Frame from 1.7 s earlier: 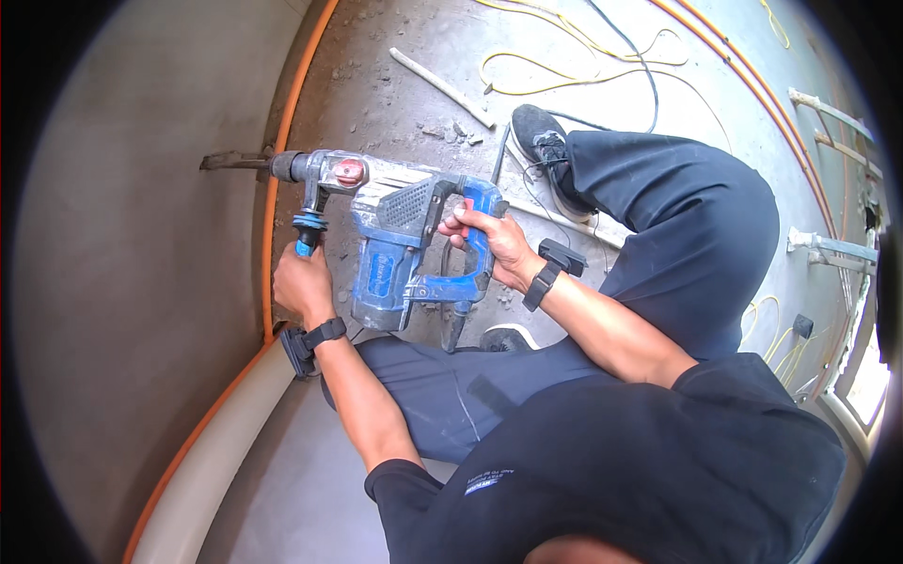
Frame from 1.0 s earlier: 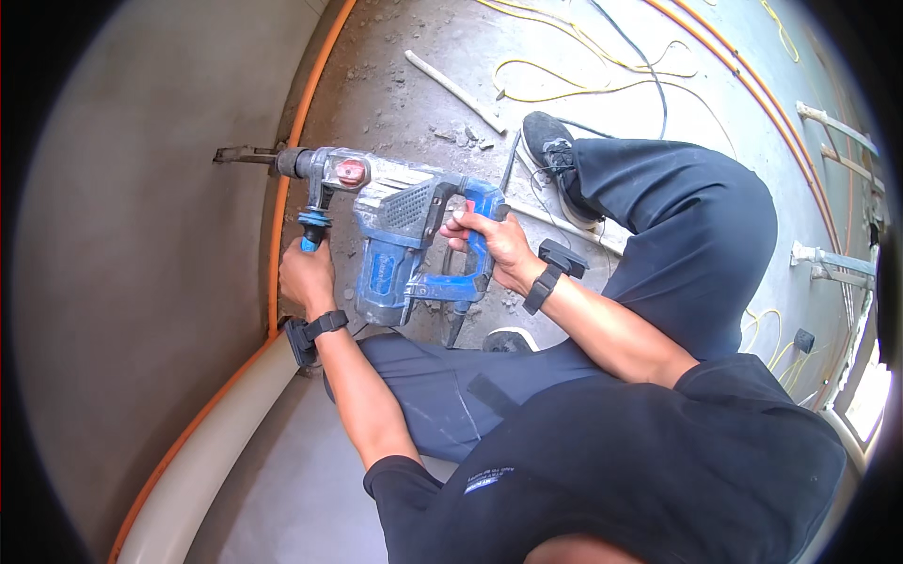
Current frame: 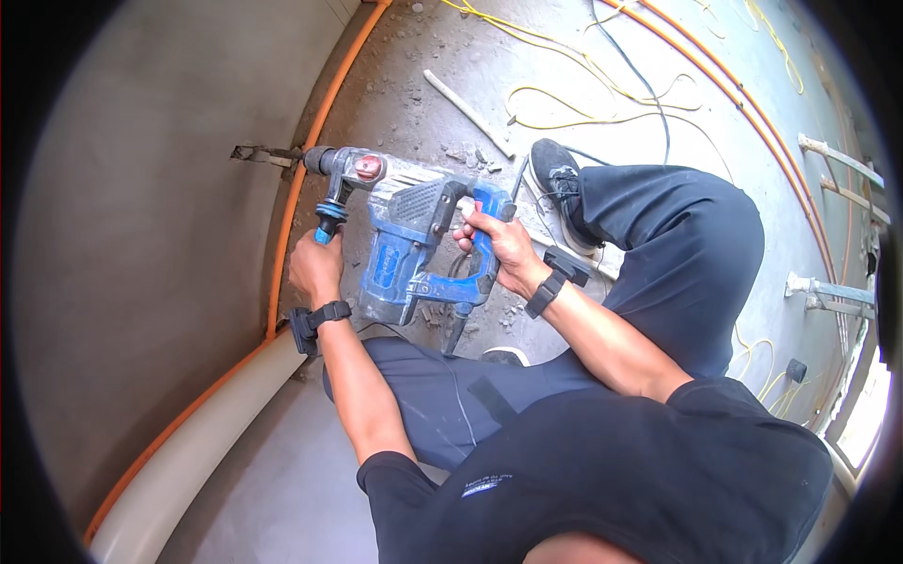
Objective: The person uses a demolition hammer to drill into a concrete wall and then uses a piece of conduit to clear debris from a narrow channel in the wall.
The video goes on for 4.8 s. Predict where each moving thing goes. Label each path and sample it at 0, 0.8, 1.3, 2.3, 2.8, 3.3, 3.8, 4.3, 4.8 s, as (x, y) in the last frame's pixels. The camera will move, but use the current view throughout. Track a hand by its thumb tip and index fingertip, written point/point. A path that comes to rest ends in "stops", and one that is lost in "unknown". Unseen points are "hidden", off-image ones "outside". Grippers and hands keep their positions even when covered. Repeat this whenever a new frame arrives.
blue and grey demolition hammer: (408, 219) (411, 216) (407, 212) (418, 224) (432, 256) (444, 273) (444, 284) (443, 283) (420, 255)
left hand: (340, 229)/(323, 236) (352, 222)/(340, 236) (358, 218)/(345, 231) (359, 241)/(344, 250) (387, 289)/(375, 300) (394, 305)/(381, 316) (399, 309)/(386, 316) (391, 295)/(371, 296) (401, 292)/(382, 294)
right hand: (468, 213)/(466, 217) (473, 209)/(468, 206) (459, 208)/(458, 202) (475, 209)/(472, 208) (467, 225)/(472, 233) (474, 251)/(481, 259) (491, 278)/(516, 278) (366, 121)/(382, 118) (272, 153)/(282, 157)

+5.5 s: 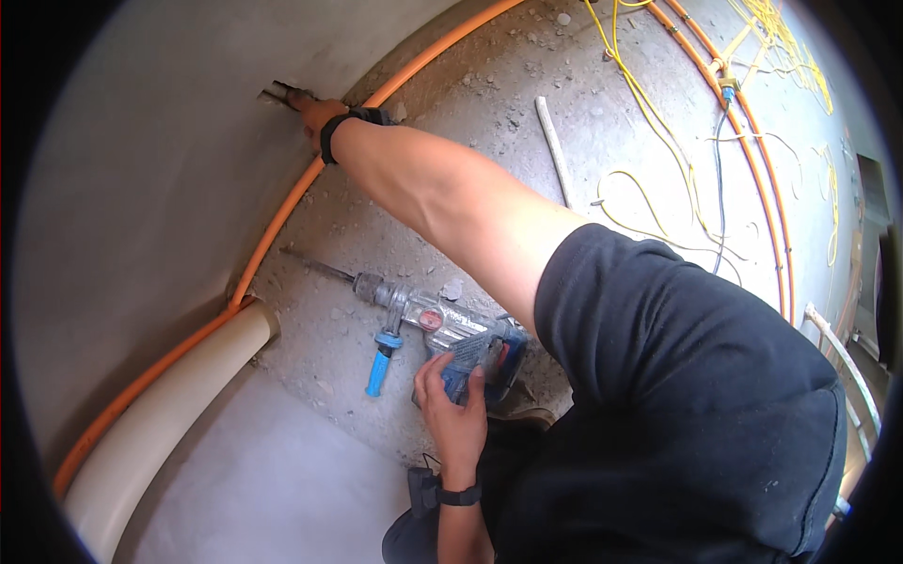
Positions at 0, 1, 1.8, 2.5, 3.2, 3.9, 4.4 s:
blue and grey demolition hammer: (460, 343) (451, 349) (453, 342) (486, 370) (603, 360) (515, 325) (524, 315)
left hand: (478, 372)/(449, 356) (397, 356)/(372, 347) (392, 335)/(373, 334) (405, 253)/(402, 259) (398, 256)/(383, 264) (412, 219)/(391, 232) (408, 207)/(391, 218)
right hand: (292, 96)/(305, 118) (487, 315)/(514, 321) (492, 350)/(496, 346) (580, 482)/(581, 443) (691, 423)/(671, 315) (655, 434)/(645, 385) (658, 425)/(649, 380)

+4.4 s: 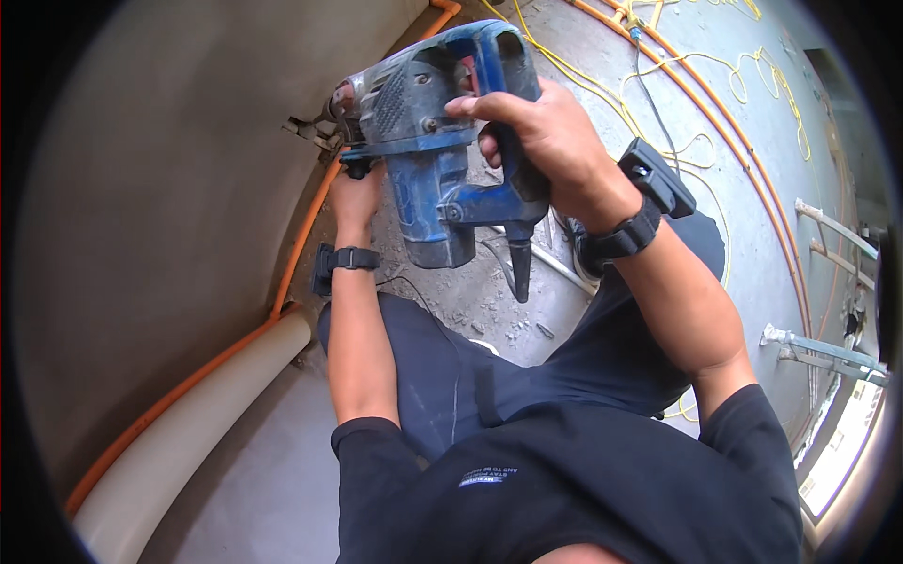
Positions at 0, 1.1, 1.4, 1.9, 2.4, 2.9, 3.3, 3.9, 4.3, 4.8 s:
blue and grey demolition hammer: (412, 124) (404, 152) (418, 159) (393, 171) (370, 197) (429, 200) (468, 206) (458, 256) (460, 275) (462, 289)
left hand: (380, 161)/(374, 179) (386, 178)/(381, 194) (388, 183)/(377, 196) (359, 192)/(343, 203) (353, 200)/(343, 209) (381, 209)/(368, 212) (416, 231)/(404, 240) (418, 296)/(407, 305) (421, 320)/(407, 325) (432, 321)/(420, 330)
right hand: (463, 103)/(468, 106) (435, 142)/(440, 140) (465, 148)/(463, 155) (444, 168)/(444, 161) (400, 214)/(409, 203) (484, 211)/(480, 201) (527, 204)/(520, 198) (496, 244)/(502, 251) (498, 267)/(506, 276) (499, 280)/(508, 280)

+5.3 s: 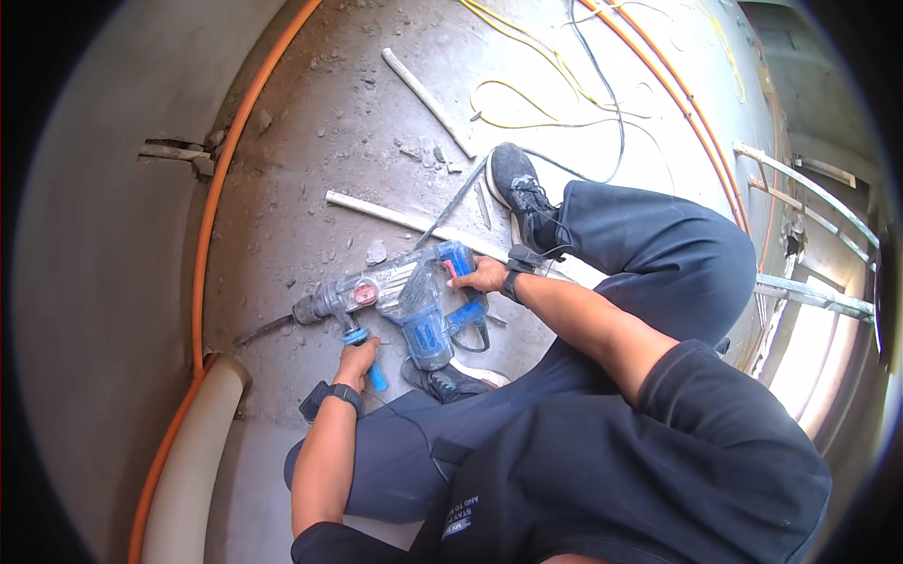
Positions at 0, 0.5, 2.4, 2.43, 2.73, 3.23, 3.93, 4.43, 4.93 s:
left hand: (378, 337)/(367, 346) (388, 306)/(371, 298) (384, 322)/(353, 308) (385, 322)/(353, 308) (385, 338)/(354, 330) (386, 337)/(354, 329) (396, 338)/(362, 329) (394, 335)/(361, 326) (384, 327)/(357, 313)
right hand: (447, 287)/(465, 275) (395, 125)/(398, 110) (256, 105)/(242, 102) (248, 120)/(233, 119) (237, 133)/(222, 138) (221, 143)/(226, 134) (220, 134)/(222, 124) (226, 118)/(232, 108) (384, 60)/(383, 52)

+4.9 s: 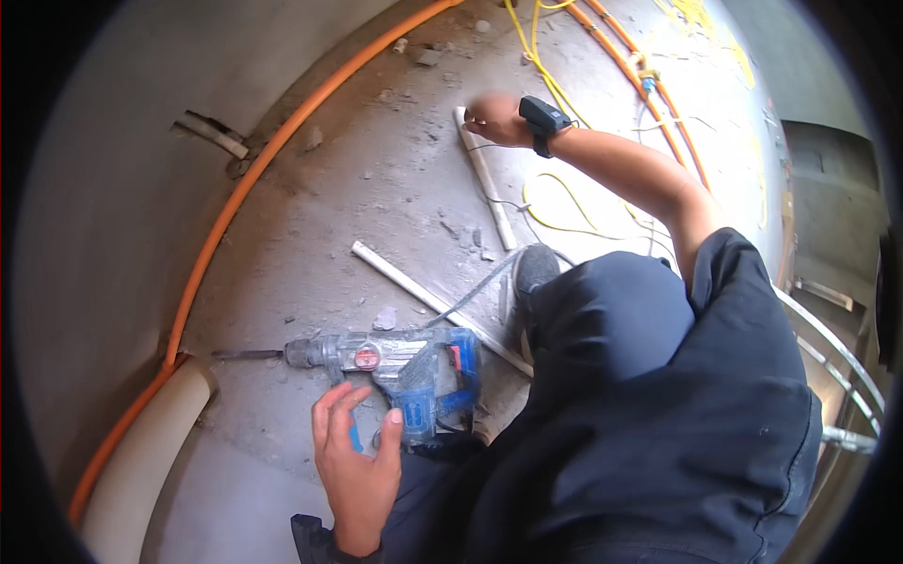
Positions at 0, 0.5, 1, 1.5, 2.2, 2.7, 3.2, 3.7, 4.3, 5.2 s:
left hand: (393, 417)/(367, 393) (420, 427)/(383, 405) (413, 439)/(378, 419) unknown
right hand: (458, 121)/(460, 112) (250, 180)/(235, 148) (239, 188)/(233, 139) (256, 167)/(244, 140) (240, 157)/(253, 154) (235, 169)/(254, 158) (235, 163)/(254, 151) (248, 166)/(232, 130) (257, 167)/(242, 133) (249, 149)/(254, 150)

